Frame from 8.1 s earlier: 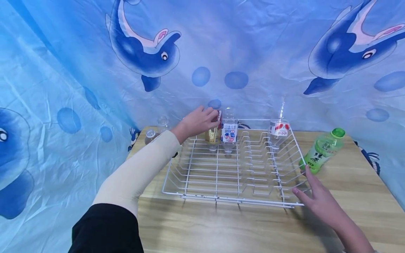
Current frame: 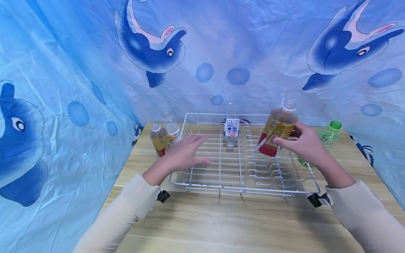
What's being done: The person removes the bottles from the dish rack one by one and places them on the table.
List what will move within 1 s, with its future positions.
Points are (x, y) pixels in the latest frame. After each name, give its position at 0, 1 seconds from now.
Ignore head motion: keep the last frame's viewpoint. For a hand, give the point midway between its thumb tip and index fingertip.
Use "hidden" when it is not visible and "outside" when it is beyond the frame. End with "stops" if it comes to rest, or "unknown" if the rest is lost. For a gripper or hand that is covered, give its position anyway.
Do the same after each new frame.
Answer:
plastic bottle with gold and red label: (278, 128) (334, 139)
left hand: (206, 150) (190, 165)
right hand: (276, 132) (331, 141)

